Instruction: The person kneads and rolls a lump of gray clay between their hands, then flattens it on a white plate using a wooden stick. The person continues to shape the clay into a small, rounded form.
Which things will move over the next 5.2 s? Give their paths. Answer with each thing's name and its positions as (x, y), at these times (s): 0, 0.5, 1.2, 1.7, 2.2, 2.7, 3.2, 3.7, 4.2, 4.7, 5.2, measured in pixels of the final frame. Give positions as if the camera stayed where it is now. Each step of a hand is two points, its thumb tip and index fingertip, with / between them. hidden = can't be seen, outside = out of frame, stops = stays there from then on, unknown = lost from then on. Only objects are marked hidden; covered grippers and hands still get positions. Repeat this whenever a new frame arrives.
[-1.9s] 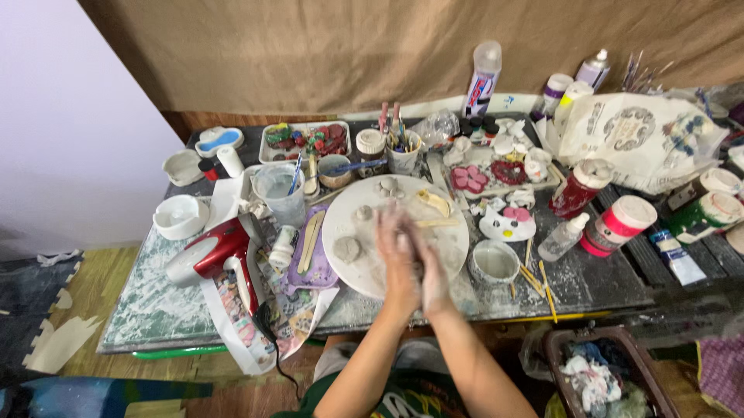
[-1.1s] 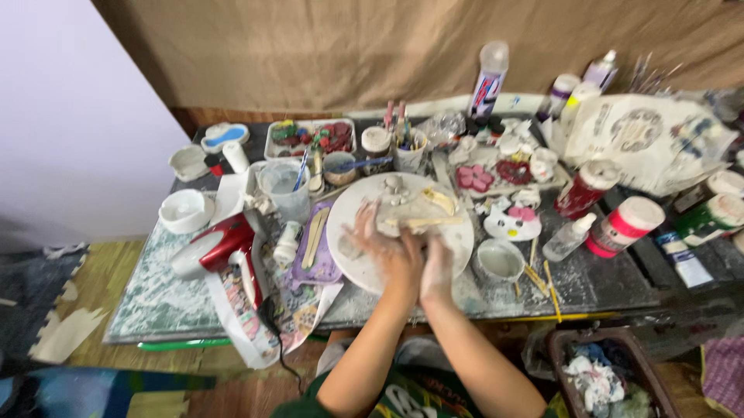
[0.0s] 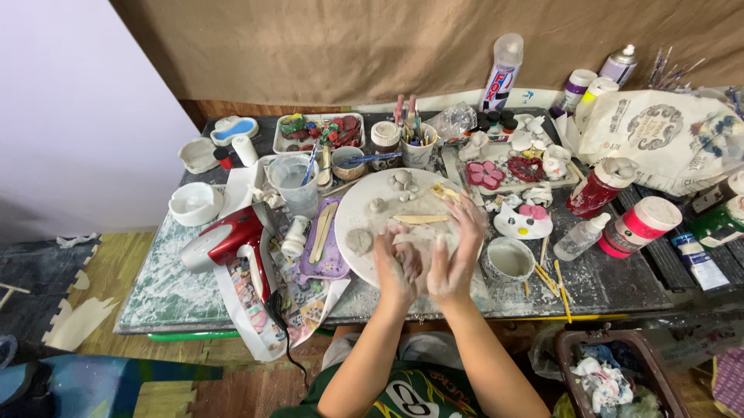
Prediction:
lump of gray clay: (407, 258) (412, 245) (426, 249) (418, 268) (412, 266) (406, 265) stops
left hand: (381, 231)/(405, 233) (390, 268)/(379, 215) (407, 241)/(433, 226) (392, 243)/(409, 211) (414, 251)/(432, 222) (379, 230)/(398, 207) (375, 231)/(400, 208) (378, 227)/(403, 210) (394, 228)/(423, 216) (390, 229)/(415, 215) (374, 231)/(408, 216)
right hand: (442, 236)/(459, 205) (424, 232)/(405, 245) (458, 249)/(474, 207) (437, 237)/(431, 203) (429, 243)/(442, 201) (462, 242)/(474, 213) (490, 263)/(498, 245) (408, 301)/(408, 269) (415, 300)/(403, 261) (493, 273)/(503, 241) (492, 275)/(501, 254)

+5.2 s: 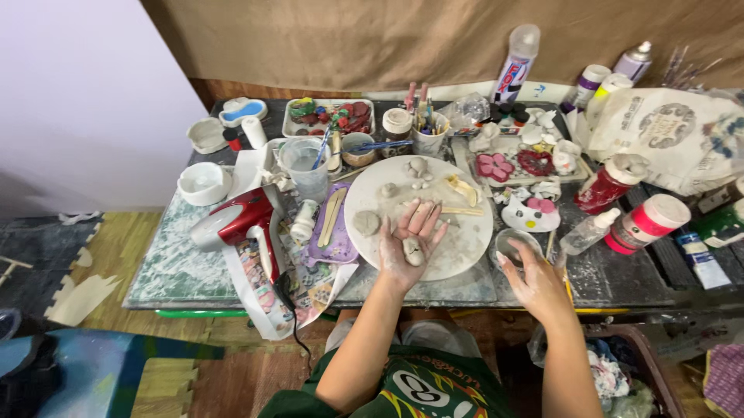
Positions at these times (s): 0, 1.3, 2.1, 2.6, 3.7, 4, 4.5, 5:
lump of gray clay: (413, 251) (411, 251) (422, 243) (431, 238) (431, 240) (430, 253) (428, 243) (431, 245)
left hand: (383, 214)/(418, 199) (386, 214)/(420, 199) (432, 236)/(445, 216) (408, 202)/(413, 181) (428, 205)/(448, 185) (435, 215)/(467, 209) (436, 213)/(457, 199) (431, 212)/(450, 200)
right hand: (502, 260)/(511, 240) (450, 270)/(439, 234) (453, 227)/(468, 192) (460, 252)/(484, 212) (454, 279)/(466, 226) (447, 282)/(457, 232) (450, 279)/(447, 236) (453, 278)/(460, 234)

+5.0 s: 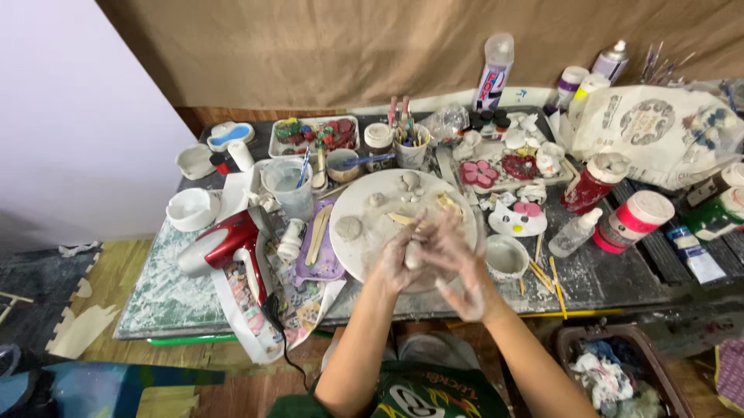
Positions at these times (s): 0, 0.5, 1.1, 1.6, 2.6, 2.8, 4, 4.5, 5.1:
lump of gray clay: (414, 254) (406, 245) (423, 259) (417, 262) (403, 269) (403, 270) (430, 263) (406, 252) (402, 258)
left hand: (414, 222)/(433, 209) (394, 218)/(396, 197) (420, 237)/(425, 210) (397, 230)/(399, 188) (354, 229)/(360, 202) (345, 233)/(351, 208) (441, 278)/(435, 241) (393, 252)/(414, 242) (389, 252)/(412, 245)
right hand: (434, 287)/(438, 243) (431, 288)/(431, 244) (438, 224)/(433, 191) (421, 243)/(421, 198) (411, 251)/(395, 220) (411, 253)/(390, 224) (466, 235)/(434, 215) (439, 259)/(443, 215) (402, 274)/(408, 239)

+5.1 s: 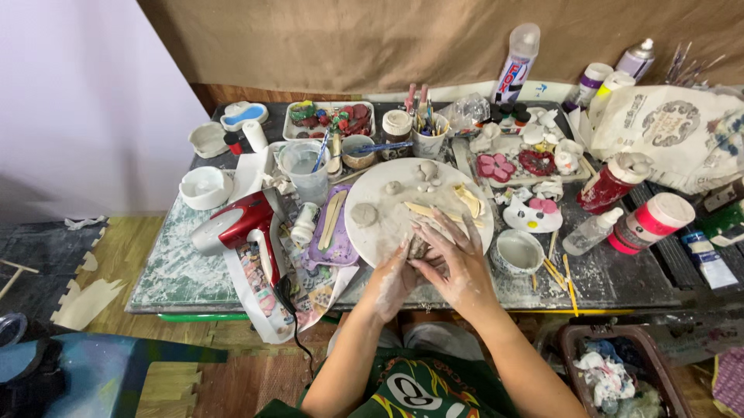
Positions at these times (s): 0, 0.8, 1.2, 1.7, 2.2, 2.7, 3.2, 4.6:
lump of gray clay: (417, 246) (414, 213) (416, 224) (414, 227) (406, 230) (408, 228) (412, 232) (407, 236)
left hand: (403, 240)/(426, 234) (405, 214)/(422, 207) (403, 215)/(433, 211) (388, 225)/(424, 218) (394, 214)/(434, 217) (393, 218)/(432, 218) (388, 221)/(431, 213) (390, 221)/(417, 218)
right hand: (416, 263)/(427, 227) (516, 248)/(536, 219) (508, 248)/(512, 227) (411, 278)/(409, 230) (406, 273)/(411, 223) (406, 274)/(410, 225) (408, 279)/(413, 224) (409, 285)/(415, 239)

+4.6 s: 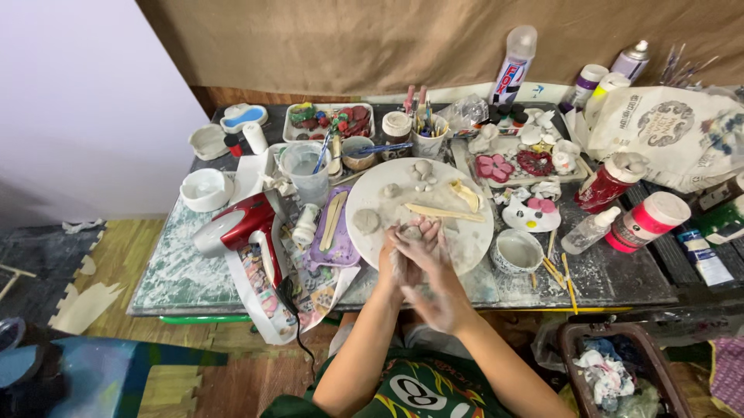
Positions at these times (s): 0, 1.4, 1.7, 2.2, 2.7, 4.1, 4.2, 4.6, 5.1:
left hand: (393, 221)/(420, 218) (399, 227)/(425, 223) (399, 224)/(420, 211) (392, 217)/(433, 210) (397, 219)/(442, 216) (398, 231)/(424, 218) (401, 230)/(424, 220) (394, 228)/(430, 214) (397, 225)/(430, 210)
right hand: (413, 284)/(418, 239) (410, 268)/(409, 231) (400, 273)/(404, 232) (396, 288)/(403, 234) (407, 287)/(422, 230) (404, 284)/(415, 227) (401, 286)/(412, 227) (397, 290)/(406, 234) (399, 286)/(416, 228)

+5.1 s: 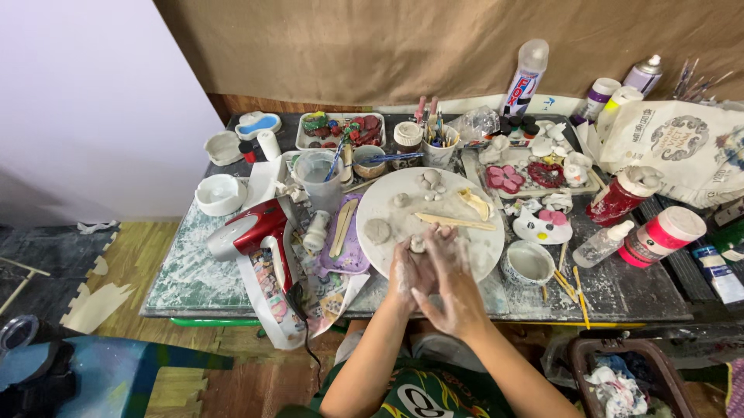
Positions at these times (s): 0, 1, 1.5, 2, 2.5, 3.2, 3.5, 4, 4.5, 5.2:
lump of gray clay: (418, 244) (424, 241) (415, 247) (420, 248) (427, 244) (442, 247) (449, 244) (469, 253) (464, 254) (462, 262)
left hand: (405, 236)/(439, 222) (380, 236)/(423, 220) (392, 234)/(422, 221) (398, 237)/(429, 222) (422, 237)/(431, 221) (450, 246)/(442, 219) (453, 246)/(451, 213) (477, 254)/(475, 219) (474, 258)/(446, 206) (459, 258)/(468, 248)
right hand: (407, 297)/(426, 240) (406, 308)/(402, 248) (422, 302)/(426, 253) (419, 291)/(424, 243) (471, 266)/(475, 225) (470, 250)/(461, 244) (467, 257)/(464, 242) (482, 252)/(463, 248) (480, 252)/(458, 243) (487, 248)/(458, 250)

